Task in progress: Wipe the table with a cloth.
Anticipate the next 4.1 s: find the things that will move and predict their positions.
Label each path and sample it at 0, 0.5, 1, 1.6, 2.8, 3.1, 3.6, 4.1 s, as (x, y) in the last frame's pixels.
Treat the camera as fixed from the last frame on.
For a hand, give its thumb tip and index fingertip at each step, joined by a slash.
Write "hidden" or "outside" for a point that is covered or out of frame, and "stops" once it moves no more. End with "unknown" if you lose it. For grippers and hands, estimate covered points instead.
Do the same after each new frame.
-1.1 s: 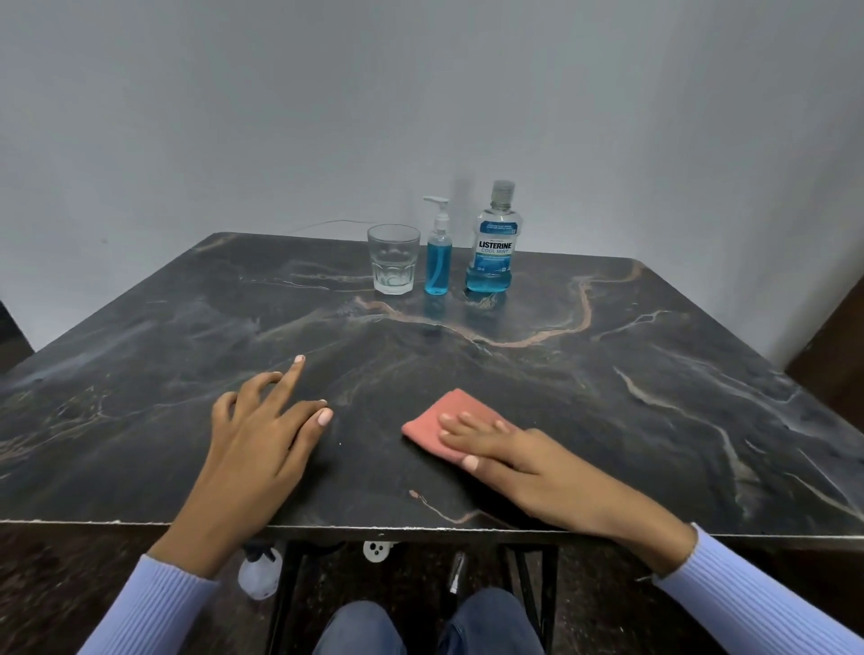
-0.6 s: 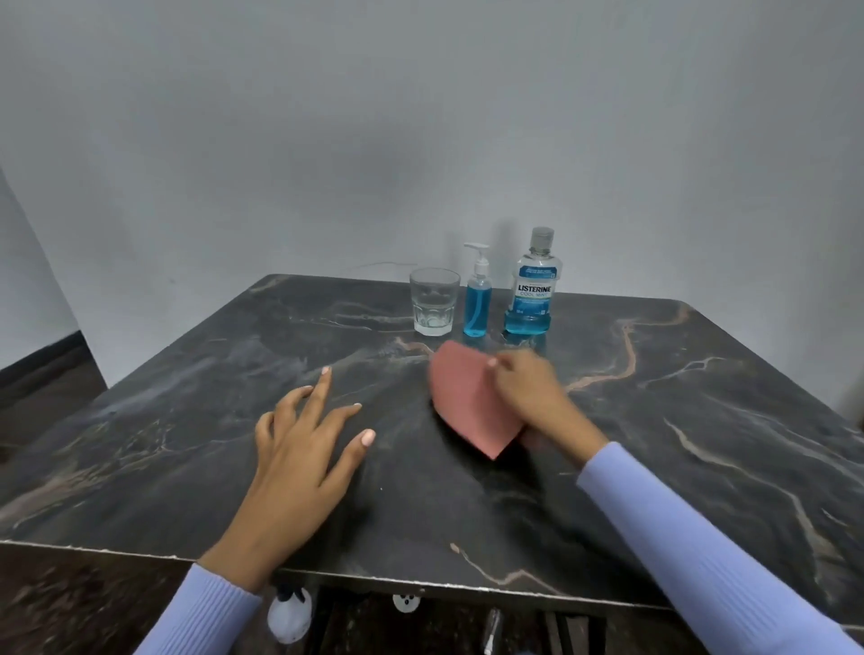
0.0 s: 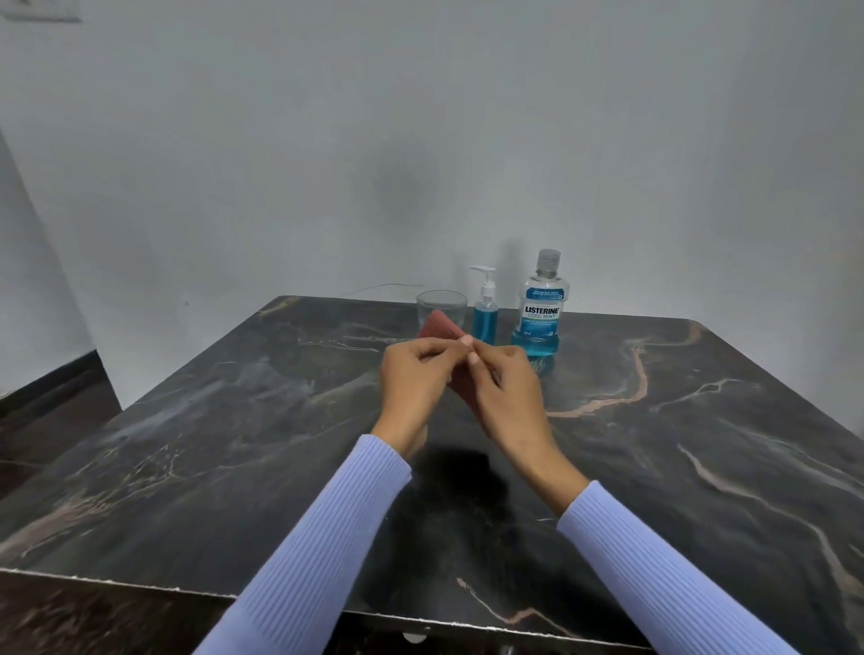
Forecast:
salmon pink cloth: (452, 354) (450, 377) (452, 376) (446, 359) (367, 340) (373, 340) (366, 333) (365, 330)
left hand: (468, 341)/(470, 343) (441, 350)/(442, 342) (444, 352)/(446, 344) (414, 341)/(414, 338) (373, 371)/(372, 361) (372, 356)/(370, 363) (367, 352)/(366, 357) (367, 343)/(381, 348)
right hand: (470, 349)/(456, 334) (470, 365)/(470, 364) (472, 365)/(477, 364) (470, 345)/(478, 338) (391, 357)/(391, 351) (395, 357)/(391, 354) (374, 357)/(376, 353) (385, 350)/(384, 358)

